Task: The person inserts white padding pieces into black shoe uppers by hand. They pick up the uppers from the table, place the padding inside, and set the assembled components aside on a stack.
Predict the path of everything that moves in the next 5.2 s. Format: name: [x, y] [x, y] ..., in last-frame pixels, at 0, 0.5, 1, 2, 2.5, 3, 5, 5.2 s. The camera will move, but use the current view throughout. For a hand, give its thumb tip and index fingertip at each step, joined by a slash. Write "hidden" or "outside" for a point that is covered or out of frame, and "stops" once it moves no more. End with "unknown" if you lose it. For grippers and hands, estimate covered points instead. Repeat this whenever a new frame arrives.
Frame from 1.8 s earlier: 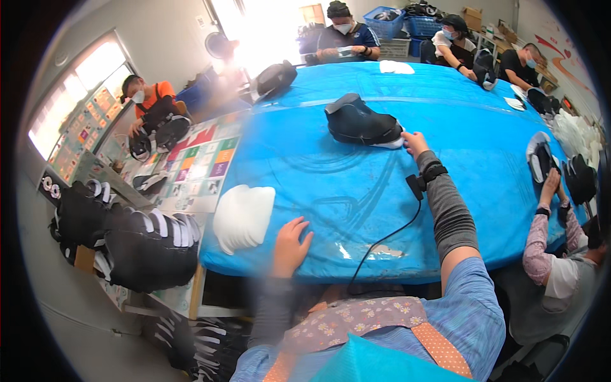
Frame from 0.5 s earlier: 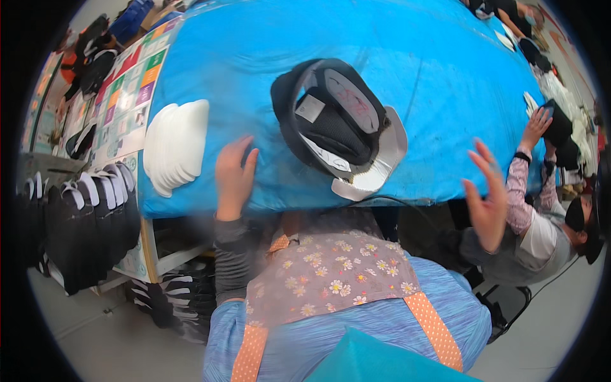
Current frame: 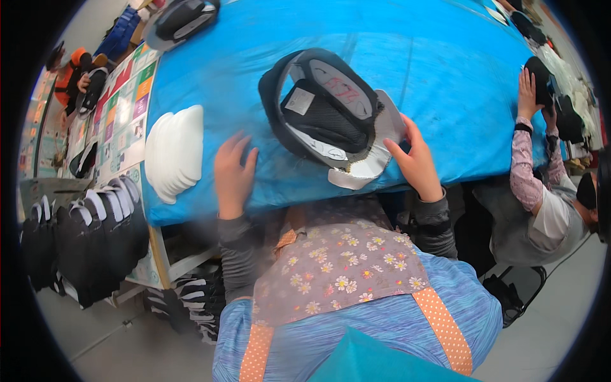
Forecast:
black shoe upper: [327, 115] [331, 153] [330, 132] [349, 121] [349, 121] [349, 121] [339, 163] [340, 163]
white padding piece: [187, 146] [191, 141] [189, 141] [361, 102] [312, 181] [319, 172] [269, 153] [270, 153]
left hand: [254, 150]/[248, 138] [203, 157]/[178, 149] [193, 159]/[178, 149] [304, 214]/[224, 128] [367, 204]/[348, 142] [344, 195]/[310, 133] [261, 151]/[268, 111] [263, 152]/[269, 111]
right hand: [392, 140]/[398, 120] [400, 144]/[395, 133] [395, 122]/[392, 111] [396, 165]/[380, 141] [350, 208]/[343, 188] [370, 197]/[369, 128] [305, 184]/[318, 132] [303, 185]/[316, 132]

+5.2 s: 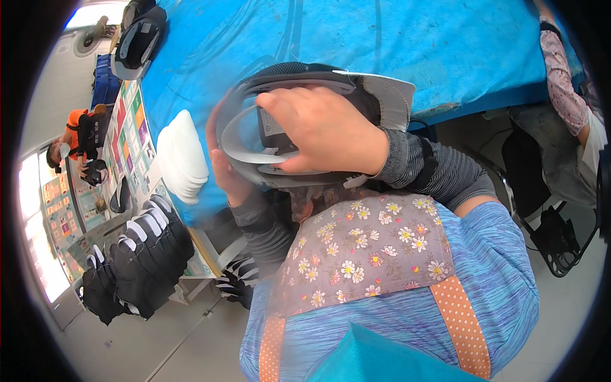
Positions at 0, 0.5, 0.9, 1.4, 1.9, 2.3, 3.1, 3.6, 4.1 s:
black shoe upper: [310, 119] [310, 119] [307, 122] [309, 123] [309, 122] [312, 121] [300, 105] [304, 104] [304, 102]
white padding piece: [229, 141] [227, 142] [240, 155] [248, 161] [252, 158] [254, 157] hidden hidden hidden
left hand: [214, 148]/[220, 98] [204, 166]/[211, 104] [228, 136]/[215, 120] [223, 130]/[215, 134] [227, 119]/[218, 114] [228, 114]/[220, 115] [191, 139]/[209, 95] [197, 132]/[211, 99] [203, 130]/[213, 97]
right hand: [281, 156]/[263, 100] [279, 154]/[255, 100] [276, 154]/[248, 104] [279, 157]/[262, 123] [271, 154]/[256, 122] [268, 156]/[256, 122] [276, 156]/[275, 149] [273, 162]/[269, 155] [285, 174]/[260, 155]

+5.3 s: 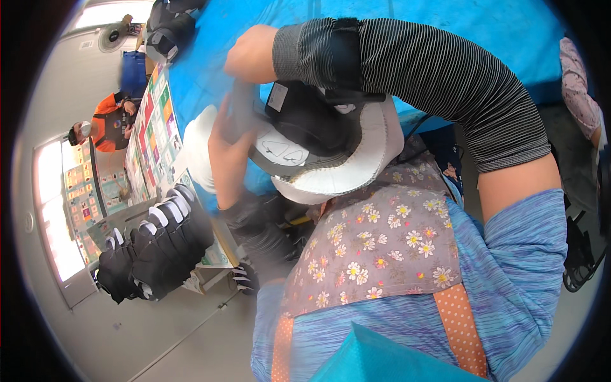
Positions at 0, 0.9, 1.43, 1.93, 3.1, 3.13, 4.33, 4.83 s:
black shoe upper: [315, 134] [308, 139] [306, 135] [310, 130] [311, 133] [312, 133] [317, 122] [318, 119]
left hand: [251, 130]/[227, 97] [234, 113]/[226, 114] [235, 102]/[229, 103] [245, 85]/[238, 86] [242, 109]/[233, 108] [242, 109]/[233, 108] [252, 113]/[247, 110] [259, 112]/[253, 110]
right hand: [247, 73]/[245, 73] [253, 79]/[253, 78] [248, 80]/[252, 80] [259, 77]/[262, 77] [263, 70]/[264, 69] [263, 69]/[264, 68] [267, 69]/[270, 61] [287, 57]/[292, 50]

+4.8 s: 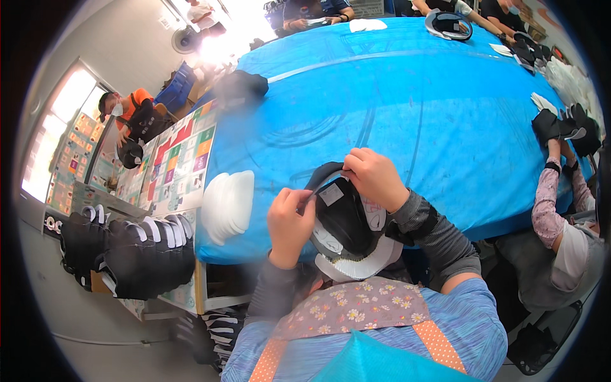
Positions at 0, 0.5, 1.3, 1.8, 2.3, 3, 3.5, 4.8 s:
left hand: [311, 198]/[308, 195] [310, 200]/[307, 196] [307, 204]/[304, 199] [306, 203]/[302, 198] [302, 203]/[298, 200] [302, 203]/[299, 198] [314, 188]/[312, 185] [341, 185]/[342, 180]
right hand: [346, 171]/[352, 168] [358, 172]/[361, 169] [358, 176]/[367, 171] [361, 177]/[367, 171] [363, 177]/[369, 174] [362, 180]/[368, 177] [363, 183]/[370, 179] [354, 184]/[354, 178]

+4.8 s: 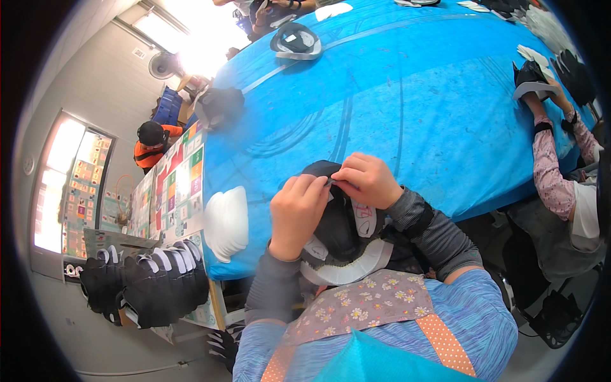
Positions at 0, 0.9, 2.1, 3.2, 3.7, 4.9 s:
black shoe upper: [341, 223] [340, 220] [336, 214] [232, 233] [233, 272] [119, 300]
left hand: [325, 186]/[324, 181] [309, 194]/[308, 191] [308, 203]/[296, 193] [219, 238]/[205, 227] [215, 276]/[206, 265] [148, 298]/[135, 311]
right hand: [341, 182]/[338, 176] [338, 178]/[342, 174] [354, 174]/[361, 164] [250, 237]/[264, 221] [224, 191]/[225, 231] [86, 286]/[85, 277]

